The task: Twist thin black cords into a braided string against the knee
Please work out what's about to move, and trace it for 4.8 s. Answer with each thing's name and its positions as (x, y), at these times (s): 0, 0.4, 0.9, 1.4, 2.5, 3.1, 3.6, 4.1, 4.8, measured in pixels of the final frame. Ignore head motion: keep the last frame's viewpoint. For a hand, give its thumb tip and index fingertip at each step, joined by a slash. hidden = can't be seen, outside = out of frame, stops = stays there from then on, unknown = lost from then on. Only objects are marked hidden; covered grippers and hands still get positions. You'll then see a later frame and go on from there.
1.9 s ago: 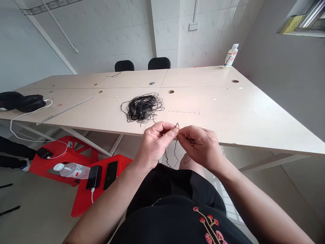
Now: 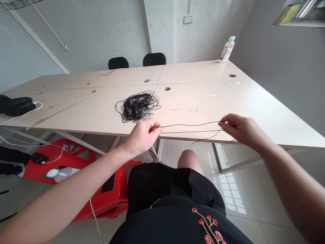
partly braided thin black cord: (170, 128) (189, 133) (201, 141) (191, 135) (185, 139) (183, 137) (173, 138) (174, 154) (180, 149)
left hand: (165, 129)/(164, 132) (189, 135)/(186, 138) (206, 140)/(204, 144) (191, 135)/(187, 138) (184, 135)/(181, 136) (182, 132)/(181, 133) (172, 131)/(170, 133) (176, 150)/(176, 153) (174, 150)/(172, 152)
right hand: (220, 126)/(221, 127) (258, 148)/(256, 139) (194, 152)/(212, 138) (196, 145)/(190, 147) (190, 135)/(185, 135) (186, 131)/(183, 131) (187, 161)/(187, 163) (178, 160)/(174, 148) (225, 151)/(236, 163)

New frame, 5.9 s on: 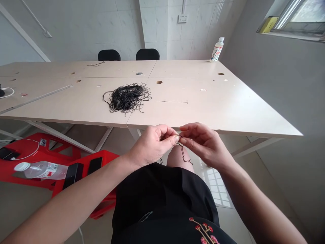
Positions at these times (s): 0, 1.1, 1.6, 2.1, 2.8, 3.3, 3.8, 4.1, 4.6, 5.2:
partly braided thin black cord: (180, 140) (178, 138) (171, 137) (172, 139) (175, 138) (174, 140) stops
left hand: (180, 137)/(179, 140) (177, 135)/(175, 137) (168, 130)/(167, 133) (173, 133)/(171, 136) (175, 136)/(175, 138) (177, 138)/(175, 138) (177, 139)/(176, 141) (179, 140)/(177, 141) stops
right hand: (184, 142)/(182, 130) (170, 158)/(178, 144) (180, 157)/(175, 150) (175, 152)/(174, 156) (178, 133)/(172, 131) (174, 134)/(175, 137) (174, 135)/(177, 140) (176, 133)/(178, 137) (174, 137)/(175, 137) (178, 135)/(177, 134)

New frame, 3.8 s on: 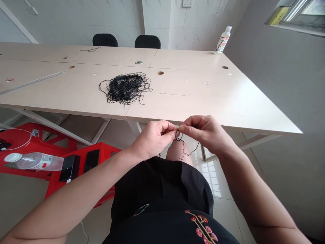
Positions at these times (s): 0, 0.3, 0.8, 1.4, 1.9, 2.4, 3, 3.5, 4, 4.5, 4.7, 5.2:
partly braided thin black cord: (179, 135) (181, 134) (180, 134) (181, 133) (181, 134) (183, 136) (181, 139) (185, 139) (180, 133) (176, 131) (182, 135) (192, 145)
left hand: (181, 133)/(180, 135) (184, 133)/(181, 135) (183, 132)/(182, 133) (186, 133)/(183, 133) (184, 133)/(182, 134) (186, 134)/(183, 136) (187, 133)/(182, 136) (188, 140)/(184, 142) (182, 132)/(179, 134) (177, 130)/(175, 131) (182, 134)/(180, 136) (194, 148)/(192, 153)
right hand: (179, 128)/(181, 133) (182, 126)/(183, 131) (180, 130)/(179, 130) (184, 128)/(182, 128) (184, 129)/(181, 128) (180, 130)/(179, 130) (182, 132)/(177, 131) (191, 126)/(188, 125) (181, 151)/(182, 137) (207, 134)/(203, 129) (217, 119)/(213, 112) (174, 103)/(160, 96)

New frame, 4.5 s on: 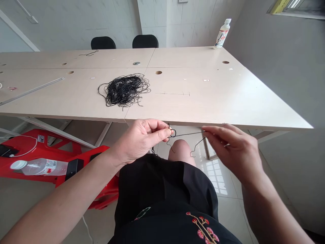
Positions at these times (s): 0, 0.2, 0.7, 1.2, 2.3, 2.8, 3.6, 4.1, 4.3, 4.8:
partly braided thin black cord: (174, 134) (179, 138) (190, 149) (174, 134) (173, 135) (172, 136) (174, 136) (175, 135) (174, 135) (173, 133)
left hand: (174, 133)/(173, 135) (180, 137)/(178, 140) (193, 152)/(191, 157) (178, 136)/(178, 141) (176, 134)/(175, 140) (173, 136)/(172, 139) (171, 135)/(172, 140) (177, 136)/(176, 139) (176, 135)/(176, 137) (176, 133)/(176, 136)
right hand: (207, 136)/(202, 130) (217, 120)/(212, 113) (169, 106)/(154, 99) (167, 130)/(162, 131) (172, 127)/(169, 124) (174, 137)/(165, 130) (178, 134)/(180, 140) (177, 132)/(178, 135) (179, 133)/(180, 133) (179, 135)/(175, 135)

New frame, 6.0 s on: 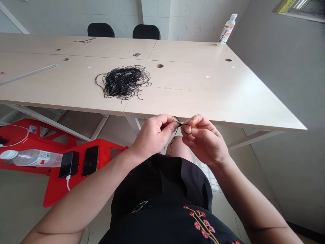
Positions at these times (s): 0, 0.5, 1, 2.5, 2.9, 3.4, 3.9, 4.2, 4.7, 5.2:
partly braided thin black cord: (180, 126) (169, 121) (170, 123) (179, 129) (179, 127) (179, 126) (181, 120) (179, 125) (183, 129) (185, 134)
left hand: (180, 123)/(179, 129) (167, 120)/(167, 123) (169, 121)/(168, 125) (177, 124)/(177, 128) (179, 125)/(179, 127) (180, 125)/(181, 128) (182, 118)/(180, 120) (182, 116)/(180, 122) (183, 127)/(183, 131) (184, 133)/(184, 136)

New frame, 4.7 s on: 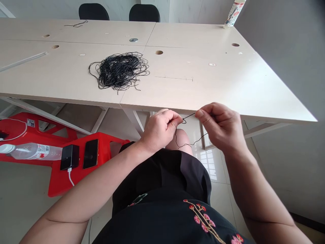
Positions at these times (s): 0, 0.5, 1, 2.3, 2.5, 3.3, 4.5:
partly braided thin black cord: (182, 122) (184, 127) (176, 124) (174, 119) (175, 126) (170, 126) (172, 125)
left hand: (183, 119)/(182, 123) (184, 126)/(184, 129) (181, 116)/(180, 119) (176, 115)/(175, 118) (180, 117)/(179, 120) (175, 110)/(172, 113) (175, 108)/(171, 113)
right hand: (199, 112)/(202, 120) (205, 95)/(204, 104) (180, 126)/(178, 121) (176, 122)/(171, 114) (176, 117)/(175, 120) (176, 117)/(175, 122) (184, 130)/(179, 131)

